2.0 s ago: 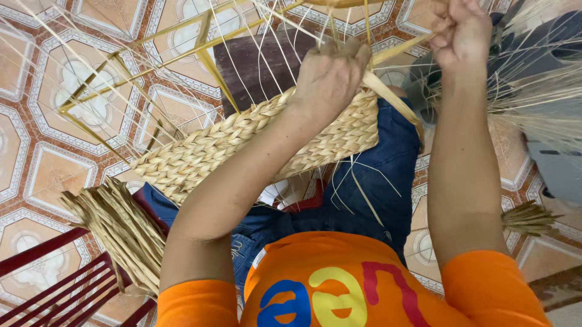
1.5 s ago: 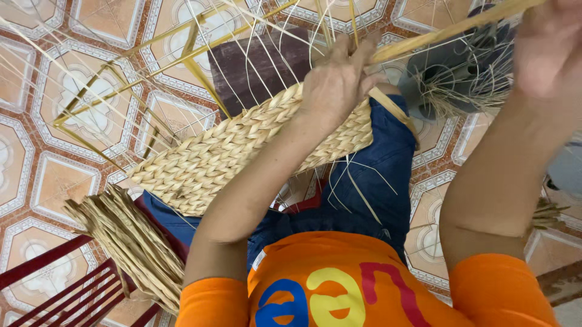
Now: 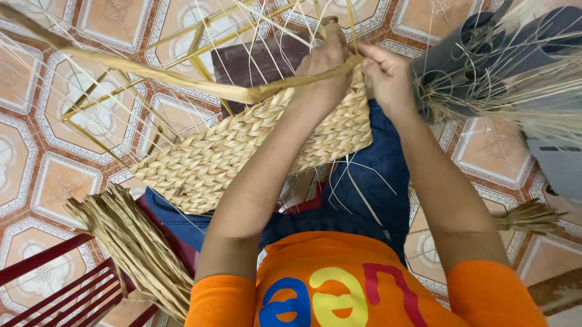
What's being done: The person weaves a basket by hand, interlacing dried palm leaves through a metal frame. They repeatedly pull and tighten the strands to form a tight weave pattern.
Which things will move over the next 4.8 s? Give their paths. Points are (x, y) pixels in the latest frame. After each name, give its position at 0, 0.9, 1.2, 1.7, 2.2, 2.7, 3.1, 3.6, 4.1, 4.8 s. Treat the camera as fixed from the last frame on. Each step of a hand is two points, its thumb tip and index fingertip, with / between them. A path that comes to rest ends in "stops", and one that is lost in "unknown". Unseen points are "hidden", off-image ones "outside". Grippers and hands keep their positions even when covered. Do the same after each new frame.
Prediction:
long dried palm strand: (214, 88) (251, 119) (240, 77) (243, 95) (235, 113) (243, 79) (237, 78) (234, 72) (230, 64) (241, 63)
short dried palm strand: (327, 25) (312, 33) (333, 26) (317, 32) (238, 135) (348, 24) (254, 87) (268, 72) (340, 86) (311, 123)
left hand: (354, 47)/(339, 38) (324, 75)/(325, 54) (327, 78)/(324, 67) (320, 70)/(324, 71) (208, 133)/(203, 134) (328, 83)/(321, 65) (317, 90)/(316, 56) (338, 78)/(339, 59) (324, 113)/(325, 98) (332, 22)/(334, 36)
right hand: (363, 60)/(356, 41) (355, 65)/(345, 45) (355, 61)/(349, 54) (355, 60)/(347, 57) (352, 60)/(342, 59) (343, 61)/(342, 57) (346, 62)/(346, 55) (351, 56)/(350, 56) (356, 61)/(351, 48) (361, 39)/(362, 37)

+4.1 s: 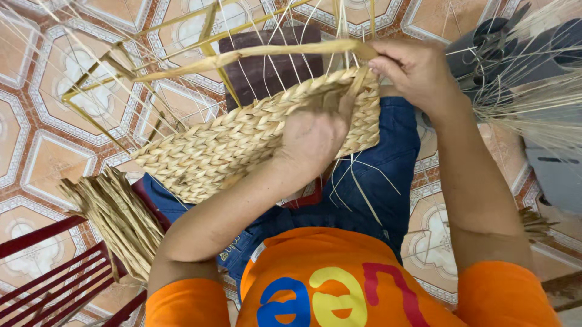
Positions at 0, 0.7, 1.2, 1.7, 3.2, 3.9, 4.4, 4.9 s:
long dried palm strand: (241, 54) (253, 54) (234, 117) (221, 113) (245, 163) (248, 170) (212, 134) (222, 137)
short dried palm strand: (355, 87) (320, 122) (320, 122) (320, 122) (436, 51) (262, 71) (220, 95) (235, 80)
left hand: (335, 113)/(337, 98) (352, 19)/(352, 34) (345, 93)/(317, 23) (316, 90)/(310, 75) (346, 104)/(347, 87) (328, 98)/(316, 80) (313, 77)/(312, 69) (306, 65)/(309, 67)
right hand: (372, 61)/(368, 47) (380, 39)/(380, 37) (357, 53)/(348, 51) (357, 43)/(362, 41) (341, 48)/(339, 55) (353, 58)/(347, 53) (339, 72)/(337, 61) (337, 63)/(337, 61)

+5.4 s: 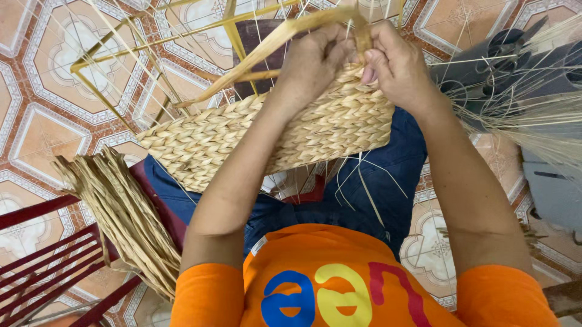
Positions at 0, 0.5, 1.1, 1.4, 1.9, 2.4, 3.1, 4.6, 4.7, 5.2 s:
woven basket on metal frame: (260, 125) (260, 125) (260, 125) (260, 124) (262, 123) (261, 124) (263, 124) (268, 121) (269, 121) (271, 114)
long dried palm strand: (268, 45) (241, 91) (289, 92) (234, 119) (234, 119) hidden hidden hidden hidden hidden
short dried palm strand: (259, 75) (227, 83) (227, 83) (262, 74) (321, 61) (332, 18) hidden (191, 100) (201, 123) (303, 73)
left hand: (353, 38)/(348, 43) (324, 74)/(320, 41) (294, 100)/(275, 107) (351, 110)/(333, 74) (311, 73)/(300, 63) (340, 54)/(345, 63) (318, 97)/(315, 69) (296, 81)/(293, 65) (288, 81)/(284, 69) (286, 87)/(286, 74)
right hand: (368, 49)/(365, 43) (355, 64)/(351, 58) (354, 50)/(361, 48) (356, 36)/(361, 35) (335, 64)/(334, 60) (350, 49)/(345, 44) (341, 47)/(341, 41) (325, 69)/(317, 64) (326, 61)/(321, 55) (315, 75)/(312, 60)

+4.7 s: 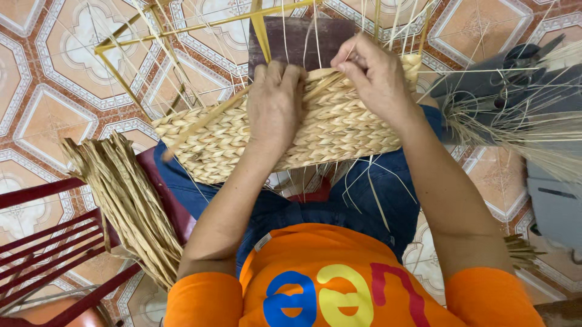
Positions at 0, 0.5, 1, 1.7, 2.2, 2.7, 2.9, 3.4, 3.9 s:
short dried palm strand: (214, 114) (321, 71) (286, 46) (254, 81) (245, 74) (237, 69) (283, 96) (206, 120) (210, 119)
left hand: (304, 78)/(302, 66) (303, 83)/(304, 71) (320, 89)/(309, 79) (309, 98)/(306, 76) (298, 109)/(308, 75) (311, 82)/(305, 75) (318, 58)/(315, 63) (298, 95)/(284, 56) (295, 110)/(296, 74)
right hand: (344, 61)/(340, 54) (332, 74)/(330, 58) (332, 63)/(334, 63) (329, 66)/(323, 67) (336, 52)/(338, 52) (321, 64)/(325, 63) (333, 59)/(329, 55) (316, 71)/(309, 68) (317, 60)/(321, 53)

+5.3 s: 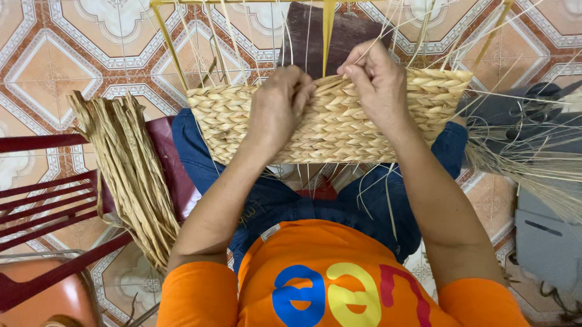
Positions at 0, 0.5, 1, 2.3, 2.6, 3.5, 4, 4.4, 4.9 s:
woven basket on metal frame: (326, 104) (314, 109) (338, 105) (315, 106) (315, 106) (327, 109) stops
short dried palm strand: (326, 84) (283, 111) (283, 111) (283, 111) (283, 111) hidden hidden hidden hidden
flat pale palm strand: hidden hidden hidden (256, 151) (179, 147) (220, 128) (220, 130) (224, 131) (219, 135)
left hand: (310, 87)/(305, 88) (200, 110)/(204, 99) (121, 158)/(123, 153) (200, 167)/(194, 151) (261, 165)/(270, 141) (336, 84)/(338, 72) (343, 93)/(341, 75) (343, 91)/(340, 76) (321, 89)/(321, 76)
right hand: (348, 65)/(347, 62) (435, 69)/(432, 65) (469, 113)/(465, 111) (371, 162)/(373, 136) (357, 155)/(359, 147) (361, 84)/(364, 83) (357, 101)/(360, 101) (349, 70)/(352, 72) (360, 62)/(353, 67)

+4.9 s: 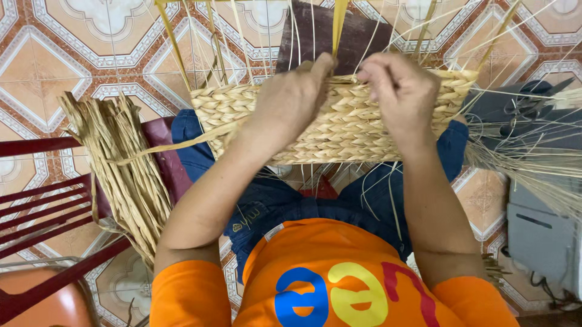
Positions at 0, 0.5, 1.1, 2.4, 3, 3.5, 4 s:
flat pale palm strand: (218, 132) (213, 161) (199, 180) (202, 153) (237, 57) (160, 64) (204, 135)
left hand: (325, 85)/(325, 73) (338, 72)/(337, 56) (338, 49)/(323, 29) (316, 88)/(309, 77) (326, 64)/(319, 72) (282, 69)/(309, 73) (304, 84)/(295, 74)
right hand: (365, 59)/(358, 64) (351, 58)/(357, 51) (340, 66)/(336, 61) (322, 81)/(325, 73) (340, 63)/(341, 55) (324, 64)/(318, 61) (326, 61)/(330, 63)

